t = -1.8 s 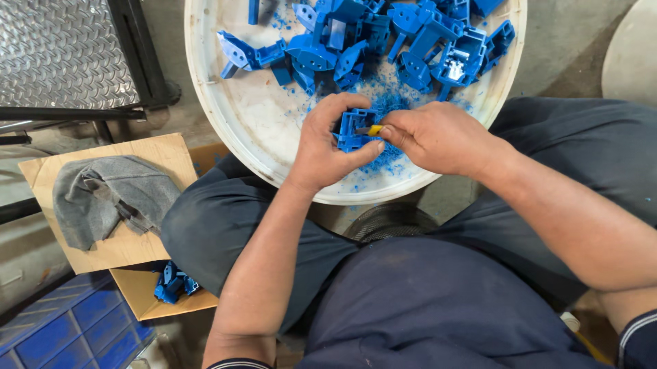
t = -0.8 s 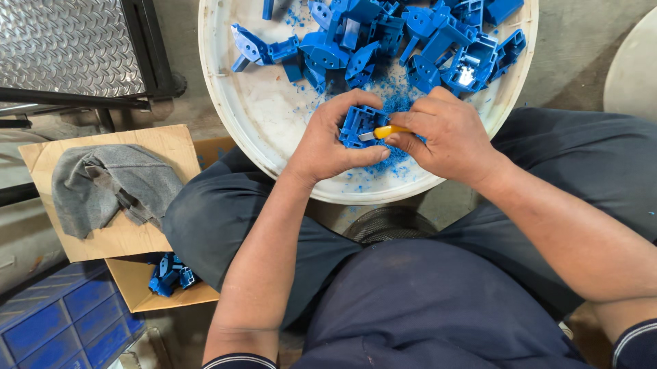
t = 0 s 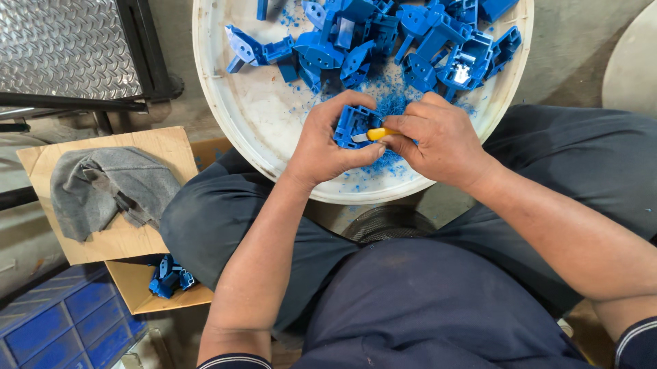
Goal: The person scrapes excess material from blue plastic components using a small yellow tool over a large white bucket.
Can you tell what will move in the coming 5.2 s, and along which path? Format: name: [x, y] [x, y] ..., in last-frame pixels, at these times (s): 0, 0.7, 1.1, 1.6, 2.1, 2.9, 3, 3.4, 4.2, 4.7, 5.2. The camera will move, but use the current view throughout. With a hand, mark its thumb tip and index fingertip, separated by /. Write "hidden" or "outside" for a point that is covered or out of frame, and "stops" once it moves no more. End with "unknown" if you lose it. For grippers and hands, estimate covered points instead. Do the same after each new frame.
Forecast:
yellow utility knife: [378, 134] [386, 134] [383, 132] [387, 125] [422, 95] [444, 113] [445, 114] [442, 112] [411, 114] [417, 135] [413, 133]
blue plastic component: [356, 127] [357, 125] [360, 131] [360, 128] [326, 116] [415, 132] [417, 133] [414, 134] [365, 119] [380, 131] [381, 135]
left hand: [381, 150]/[372, 111] [385, 151]/[372, 110] [387, 157]/[377, 113] [393, 157]/[376, 110] [339, 130]/[325, 90] [423, 159]/[411, 133] [425, 164]/[413, 135] [406, 146]/[406, 136] [365, 96]/[360, 91] [383, 113]/[379, 107] [384, 120]/[381, 117]
right hand: [384, 142]/[385, 124] [390, 140]/[392, 131] [387, 138]/[393, 131] [394, 131]/[396, 125] [402, 105]/[407, 77] [427, 125]/[425, 122] [429, 124]/[426, 123] [427, 123]/[424, 120] [417, 128]/[401, 113] [385, 155]/[408, 131] [380, 152]/[416, 138]

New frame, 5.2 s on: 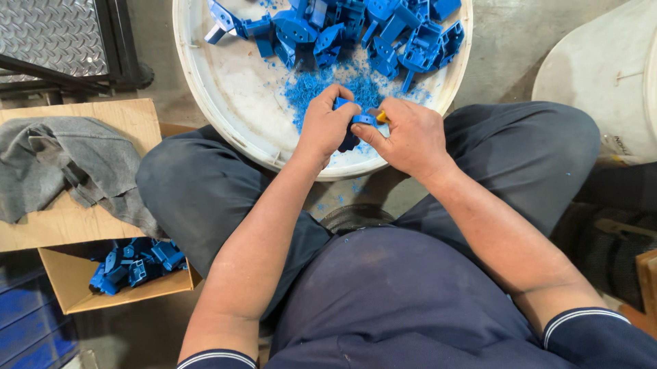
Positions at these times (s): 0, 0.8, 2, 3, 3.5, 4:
yellow utility knife: [382, 117] [380, 122] [381, 121] [383, 114] [410, 110] [408, 129]
blue plastic component: [352, 123] [352, 122] [352, 109] [356, 117] [119, 236] hidden
left hand: [355, 108]/[353, 106] [354, 108]/[350, 107] [352, 94]/[346, 78] [358, 91]/[358, 90] [66, 234]/[78, 229] [271, 302]/[264, 277]
right hand: [352, 131]/[384, 123] [352, 129]/[385, 129] [354, 131]/[386, 130] [369, 122]/[371, 106] [387, 120]/[390, 114] [400, 147]/[397, 123]

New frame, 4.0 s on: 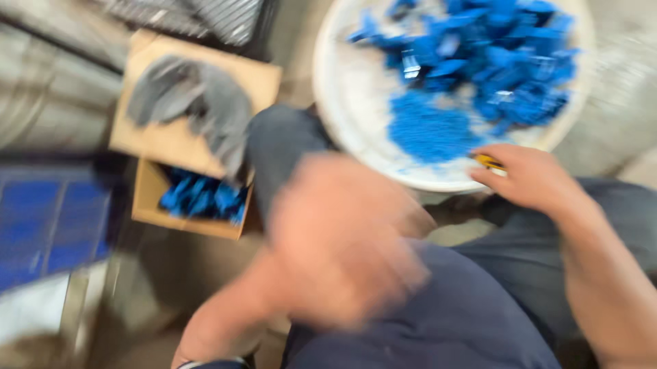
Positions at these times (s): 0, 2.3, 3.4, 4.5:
yellow utility knife: [489, 162] [503, 163] [496, 122] [478, 132]
blue plastic component: [445, 75] hidden [457, 126] [443, 139]
right hand: [476, 175]/[478, 155] [450, 141]/[442, 121] [459, 136]/[478, 117] [440, 156]/[471, 132]

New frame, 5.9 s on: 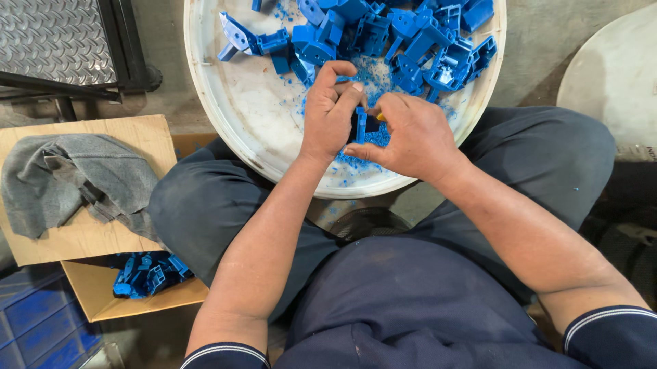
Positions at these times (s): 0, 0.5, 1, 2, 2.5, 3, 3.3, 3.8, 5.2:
yellow utility knife: [381, 117] [379, 119] [380, 117] [375, 129] [378, 122] [376, 132] [379, 127] [379, 128] [395, 112]
blue plastic component: [358, 125] [358, 125] [360, 124] [357, 122] [359, 123] [357, 120] [359, 120] [358, 121] [360, 108]
left hand: [358, 86]/[355, 74] [358, 86]/[356, 75] [358, 85]/[356, 75] [356, 83]/[353, 74] [359, 84]/[356, 76] [357, 82]/[354, 76] [356, 82]/[353, 75] [355, 81]/[352, 74] [346, 76]/[356, 86]
right hand: [348, 156]/[378, 115] [347, 154]/[380, 117] [348, 152]/[379, 115] [346, 151]/[380, 132] [346, 151]/[380, 124] [346, 150]/[384, 137] [345, 150]/[387, 133] [345, 150]/[384, 131] [369, 118]/[386, 117]

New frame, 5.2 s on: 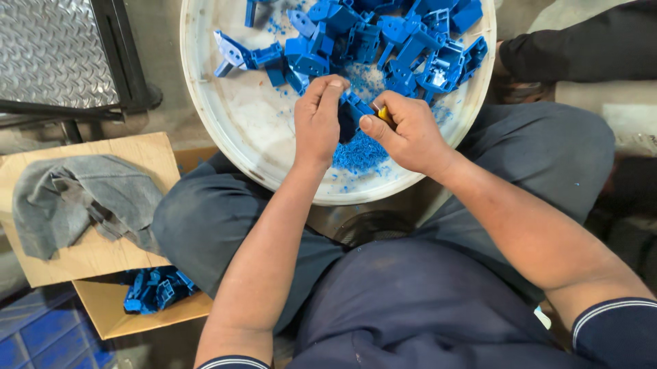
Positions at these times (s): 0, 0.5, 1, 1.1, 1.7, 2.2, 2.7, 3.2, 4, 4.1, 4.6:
yellow utility knife: [385, 115] [382, 101] [383, 101] [384, 101] [381, 104] [374, 115] [377, 122] [382, 110] [379, 116] [377, 116] [365, 119]
blue plastic component: [352, 113] [354, 114] [356, 115] [356, 116] [356, 116] [356, 117] [352, 109] [362, 101] [357, 99] [356, 99] [346, 114]
left hand: [336, 83]/[346, 92] [340, 80]/[352, 97] [343, 82]/[352, 101] [343, 82]/[352, 101] [344, 81]/[351, 102] [346, 84]/[353, 103] [338, 81]/[346, 96] [352, 105]/[348, 102] [351, 106]/[345, 103] [351, 103]/[345, 101] [327, 72]/[333, 96]
right hand: [360, 122]/[377, 121] [350, 138]/[378, 100] [349, 146]/[380, 103] [348, 147]/[381, 103] [347, 155]/[380, 106] [344, 153]/[380, 119] [354, 132]/[382, 129] [354, 127]/[384, 118] [353, 123]/[386, 126] [353, 123]/[386, 126] [366, 119]/[360, 120]

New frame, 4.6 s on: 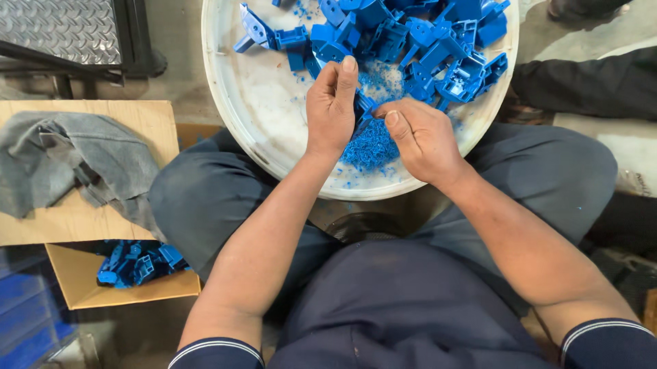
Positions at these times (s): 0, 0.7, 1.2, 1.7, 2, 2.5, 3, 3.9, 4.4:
yellow utility knife: [384, 117] [373, 122] [372, 124] [395, 122] [375, 123] [384, 108] [398, 108] [390, 121] [387, 125]
left hand: [350, 65]/[352, 91] [357, 65]/[351, 96] [359, 67]/[352, 97] [360, 68]/[352, 100] [361, 69]/[353, 100] [360, 68]/[361, 86] [375, 78]/[368, 96] [378, 79]/[367, 99] [373, 75]/[364, 98]
right hand: [386, 116]/[378, 117] [375, 122]/[376, 118] [373, 125]/[375, 118] [371, 127]/[377, 114] [371, 125]/[376, 111] [385, 111]/[381, 103] [363, 148]/[390, 107] [360, 150]/[393, 123] [357, 148]/[393, 133]

